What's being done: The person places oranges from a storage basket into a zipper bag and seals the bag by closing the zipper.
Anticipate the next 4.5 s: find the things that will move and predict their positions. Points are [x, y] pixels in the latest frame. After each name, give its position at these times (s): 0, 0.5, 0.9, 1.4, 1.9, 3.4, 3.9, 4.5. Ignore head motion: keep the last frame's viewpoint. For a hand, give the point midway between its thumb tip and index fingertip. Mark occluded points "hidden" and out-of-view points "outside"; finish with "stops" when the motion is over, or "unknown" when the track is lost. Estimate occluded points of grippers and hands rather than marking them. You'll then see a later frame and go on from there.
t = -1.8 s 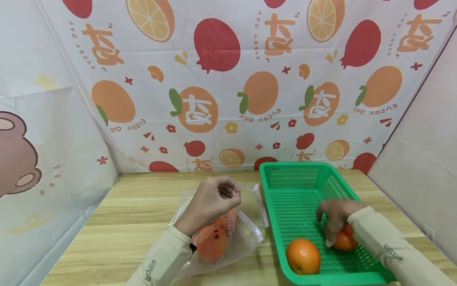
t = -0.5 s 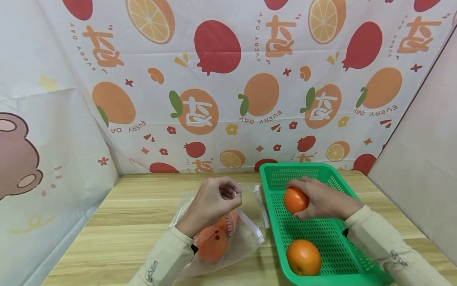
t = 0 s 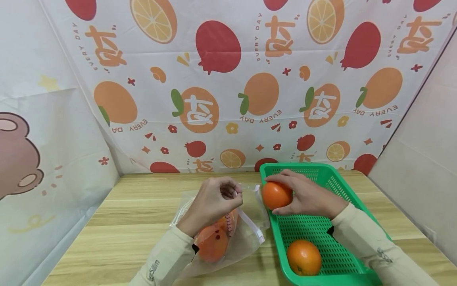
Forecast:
orange: [276, 195] [257, 200] [253, 203] [254, 206] [250, 208] [245, 220] [242, 224] [239, 226]
right hand: [258, 197] [242, 204] [238, 205] [238, 211] [233, 213] [237, 224] [242, 222] [237, 221]

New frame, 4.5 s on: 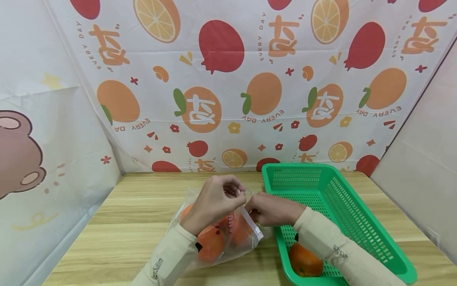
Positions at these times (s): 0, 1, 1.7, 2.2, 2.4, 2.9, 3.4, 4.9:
orange: [241, 226] [230, 227] stops
orange: [306, 259] [306, 259] [306, 259] [303, 255] [303, 255] [305, 257] [305, 215] [249, 209]
right hand: [240, 221] [234, 216] [277, 221] [287, 248] [286, 250] [288, 251] [289, 213] [237, 212]

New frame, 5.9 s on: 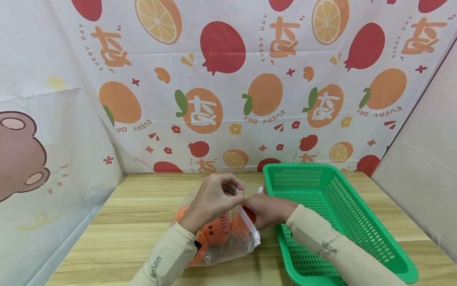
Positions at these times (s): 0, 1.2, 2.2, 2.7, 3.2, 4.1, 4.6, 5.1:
clear zipper bag: [220, 230] [217, 222] [213, 220] [219, 214] [224, 208] [226, 203] stops
orange: [218, 229] [214, 225] [215, 222] [225, 211] [229, 206] [233, 209] stops
orange: [244, 220] [240, 217] [234, 200] [228, 183] [217, 182] [208, 192] stops
left hand: [231, 194] [221, 183] [207, 165] [196, 160] [173, 149] [169, 164] [159, 166] [157, 169]
right hand: [230, 225] [233, 223] [231, 196] [231, 177] [235, 165] [247, 158] [255, 158] [262, 160]

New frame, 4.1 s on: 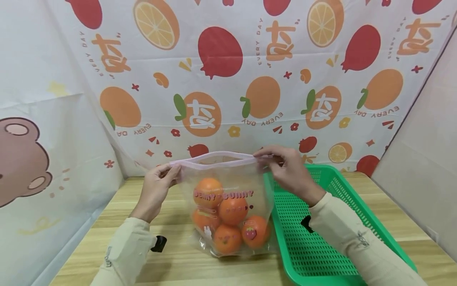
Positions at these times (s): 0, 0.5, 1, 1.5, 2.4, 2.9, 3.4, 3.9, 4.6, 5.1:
clear zipper bag: [226, 204] [224, 204] [224, 203] [231, 201] [239, 206] [234, 208] [231, 210] [230, 210] [229, 210] [226, 216]
orange: [233, 210] [234, 208] [234, 209] [236, 205] [240, 204] [241, 212] [240, 215] [243, 216] [244, 216] [242, 222]
orange: [208, 194] [207, 196] [206, 197] [212, 187] [213, 197] [213, 203] [211, 201] [215, 202] [215, 204] [211, 209]
left hand: [170, 166] [160, 169] [158, 172] [197, 150] [256, 165] [238, 168] [208, 172] [171, 173] [174, 185] [175, 192]
right hand: [246, 159] [253, 160] [260, 161] [261, 161] [257, 163] [259, 165] [264, 167] [273, 168] [271, 169] [259, 183]

